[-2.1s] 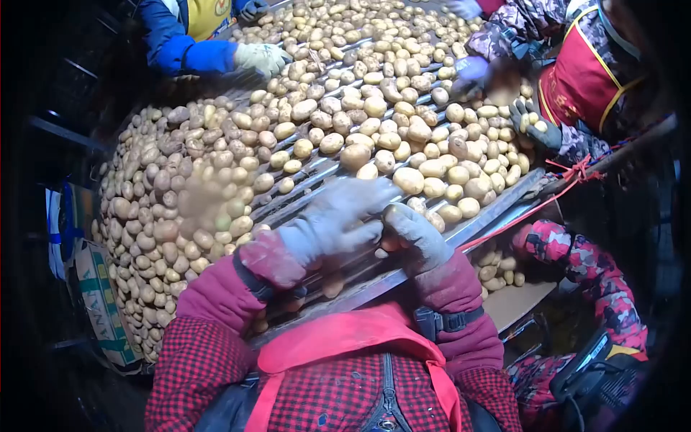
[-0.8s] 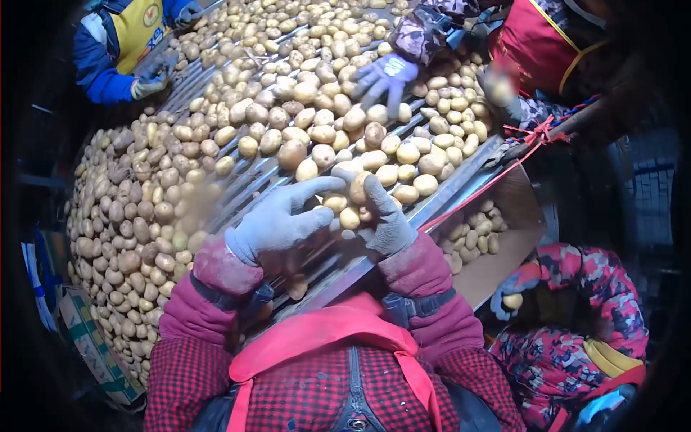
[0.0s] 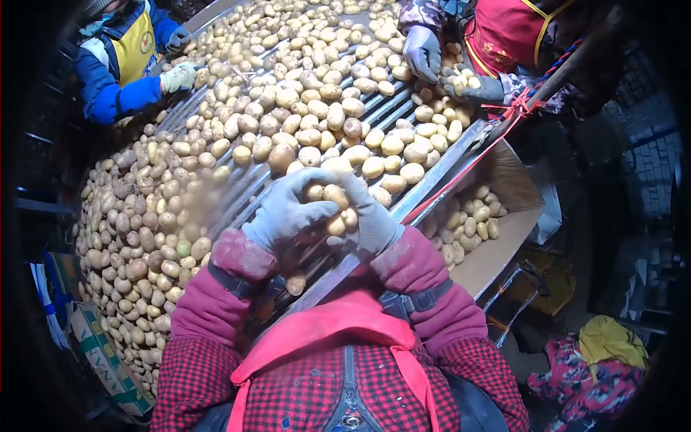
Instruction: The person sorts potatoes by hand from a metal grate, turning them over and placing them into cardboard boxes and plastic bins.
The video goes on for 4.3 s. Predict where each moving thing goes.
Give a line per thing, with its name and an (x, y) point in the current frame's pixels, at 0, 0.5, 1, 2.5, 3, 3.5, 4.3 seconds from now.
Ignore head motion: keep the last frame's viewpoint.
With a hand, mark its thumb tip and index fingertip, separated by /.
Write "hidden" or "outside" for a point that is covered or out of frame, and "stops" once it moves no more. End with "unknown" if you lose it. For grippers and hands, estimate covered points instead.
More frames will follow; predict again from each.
handful of small potatoes: (333, 207) (348, 220) (421, 271) (500, 310) (494, 384) hidden hidden
left hand: (336, 210)/(334, 183) (350, 232)/(347, 193) (411, 304)/(431, 258) (501, 319)/(526, 295) (487, 327)/(506, 315) (476, 302)/(496, 274) (311, 247)/(308, 216)
right hand: (349, 176)/(312, 191) (358, 219)/(337, 208) (437, 255)/(405, 246) (512, 309)/(503, 291) (507, 383)/(502, 372) (544, 323)/(542, 309) (350, 204)/(346, 186)

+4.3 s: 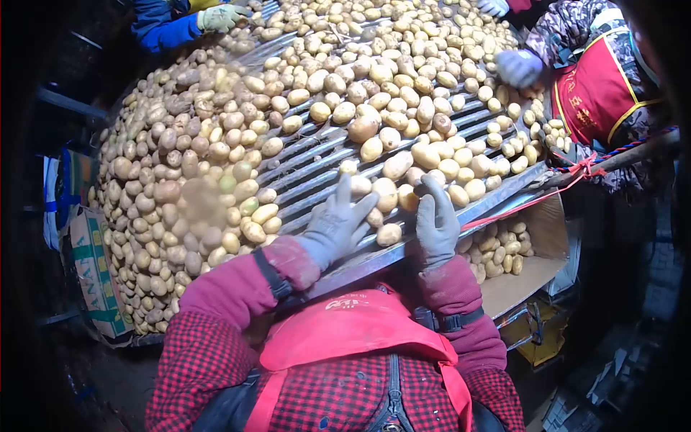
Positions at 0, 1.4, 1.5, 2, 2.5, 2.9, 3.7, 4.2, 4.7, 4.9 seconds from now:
handful of small yellow potatoes: hidden (397, 183) (396, 184) (394, 175) (395, 174) (395, 173) (392, 173) (391, 176) (392, 170) (393, 167)
large round brownish potato: (363, 129) (363, 129) (363, 129) (363, 134) (375, 156) (375, 156) (375, 156) (375, 156) hidden hidden
left hand: (367, 225)/(375, 195) (326, 106)/(312, 67) (298, 81)/(286, 51) (353, 111)/(338, 84) (297, 61)/(308, 45) (299, 59)/(306, 51) (314, 80)/(320, 60) (323, 103)/(325, 91) (409, 184)/(409, 146) (325, 116)/(315, 81)
right hand: (423, 198)/(424, 180) (410, 159)/(380, 159) (411, 157)/(381, 159) (400, 159)/(383, 152) (398, 165)/(386, 154) (397, 164)/(386, 152) (394, 168)/(383, 150) (396, 165)/(382, 147) (425, 153)/(387, 142) (418, 156)/(399, 142)

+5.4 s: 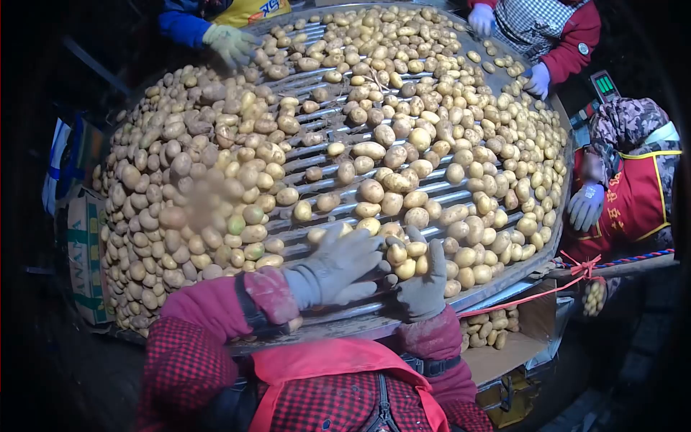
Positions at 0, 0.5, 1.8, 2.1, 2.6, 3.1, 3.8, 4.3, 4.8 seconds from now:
handful of small yellow potatoes: (407, 257) (409, 255) hidden (437, 263) (441, 268) (474, 292) (537, 384) hidden hidden
left hand: (368, 279)/(374, 256) (322, 148)/(322, 133) (430, 263)/(450, 243) (432, 296)/(458, 260) (441, 282)/(460, 244) (424, 309)/(443, 275) (421, 340)/(457, 325) (428, 348)/(457, 328) (281, 241)/(280, 211)
right hand: (443, 247)/(413, 228) (443, 242)/(409, 226) (431, 258)/(423, 235) (451, 248)/(434, 226) (445, 263)/(436, 233) (509, 288)/(497, 260) (548, 389)/(548, 381) (552, 345)/(556, 327) (429, 283)/(415, 262)

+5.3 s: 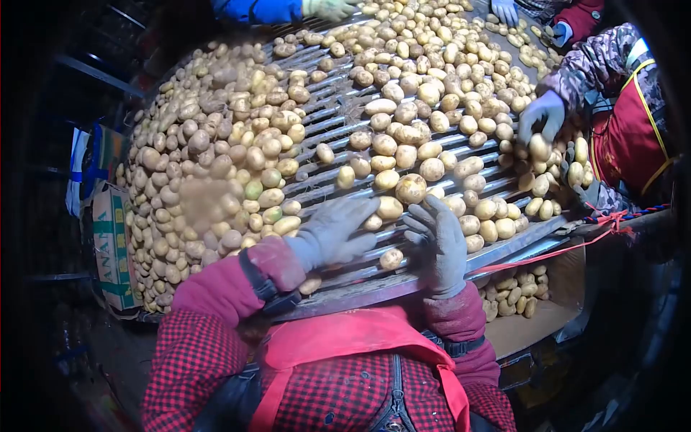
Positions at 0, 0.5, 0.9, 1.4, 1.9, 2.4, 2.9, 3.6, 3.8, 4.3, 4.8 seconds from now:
handful of green and blemished potatoes: hidden hidden hidden hidden (378, 220) (387, 222) (394, 245) (402, 223) stops
green-tinged potato: hidden hidden hidden hidden hidden (276, 210) (276, 210) (276, 210) (287, 206) (317, 195) (389, 205)
left hand: (370, 231)/(374, 211) (299, 170)/(295, 129) (329, 236)/(338, 207) (305, 150)/(299, 140) (332, 223)/(329, 181) (342, 273)/(350, 241) (288, 188)/(283, 167) (367, 218)/(360, 179) (340, 232)/(332, 189) (324, 202)/(322, 183) (400, 243)/(397, 178)
right hand: (447, 212)/(429, 197) (447, 208)/(428, 196) (446, 207)/(427, 194) (400, 204)/(376, 193) (393, 203)/(368, 197) (404, 198)/(374, 195) (392, 214)/(367, 207) (422, 195)/(389, 182) (430, 197)/(394, 182) (422, 193)/(386, 182) (423, 198)/(392, 187)

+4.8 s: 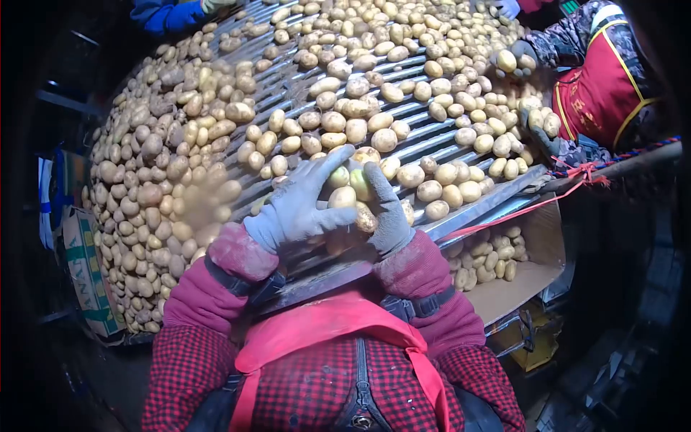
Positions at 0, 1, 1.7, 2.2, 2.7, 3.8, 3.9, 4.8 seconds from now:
handful of green and blemished potatoes: (352, 192) (511, 325) (548, 351) hidden hidden hidden hidden hidden
left hand: (356, 214)/(345, 150) (422, 276)/(450, 245) (413, 264)/(449, 246) (415, 262)/(446, 245) (421, 272)/(452, 250) (424, 137)/(432, 104) (445, 115)/(450, 87) (282, 128)/(288, 91)
right hand: (376, 167)/(343, 161) (528, 331)/(526, 311) (556, 357)/(553, 351) (469, 415)/(471, 412) (520, 393)/(521, 387) (440, 192)/(444, 170) stops

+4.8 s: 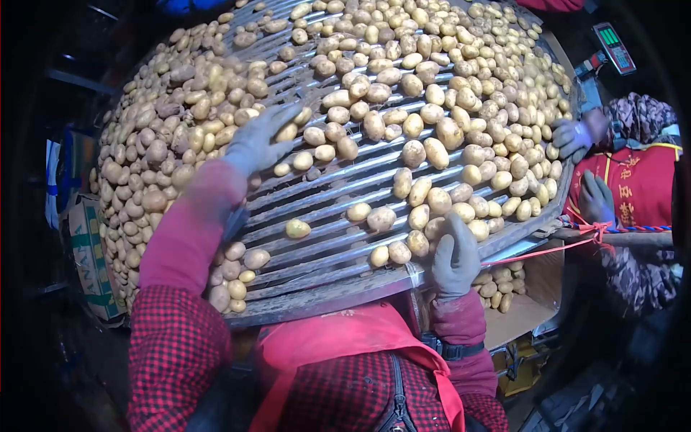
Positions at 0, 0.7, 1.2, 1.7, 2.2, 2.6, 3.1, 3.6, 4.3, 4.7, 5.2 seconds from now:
handful of oblong potatoes: hidden hidden hidden (428, 242) (429, 231) (429, 226) (442, 227) (442, 228) (436, 225) (432, 221) (428, 225)
left hand: (291, 145)/(299, 106) (343, 131)/(343, 104) (401, 222)/(412, 188) (401, 121)/(411, 96) (412, 156)/(426, 138) (394, 165)/(407, 150) (420, 166)/(428, 137) (325, 232)/(311, 169) (354, 108)/(348, 90) (253, 59)/(244, 48) (308, 129)/(300, 98)
right hand: (445, 237)/(453, 217) (444, 235)/(454, 214) (420, 229)/(421, 197) (433, 229)/(423, 197) (455, 233)/(437, 192) (461, 211)/(433, 186) (476, 211)/(430, 195) (479, 240)/(441, 196) (405, 230)/(416, 203) (395, 235)/(409, 204) (393, 239)/(409, 206)

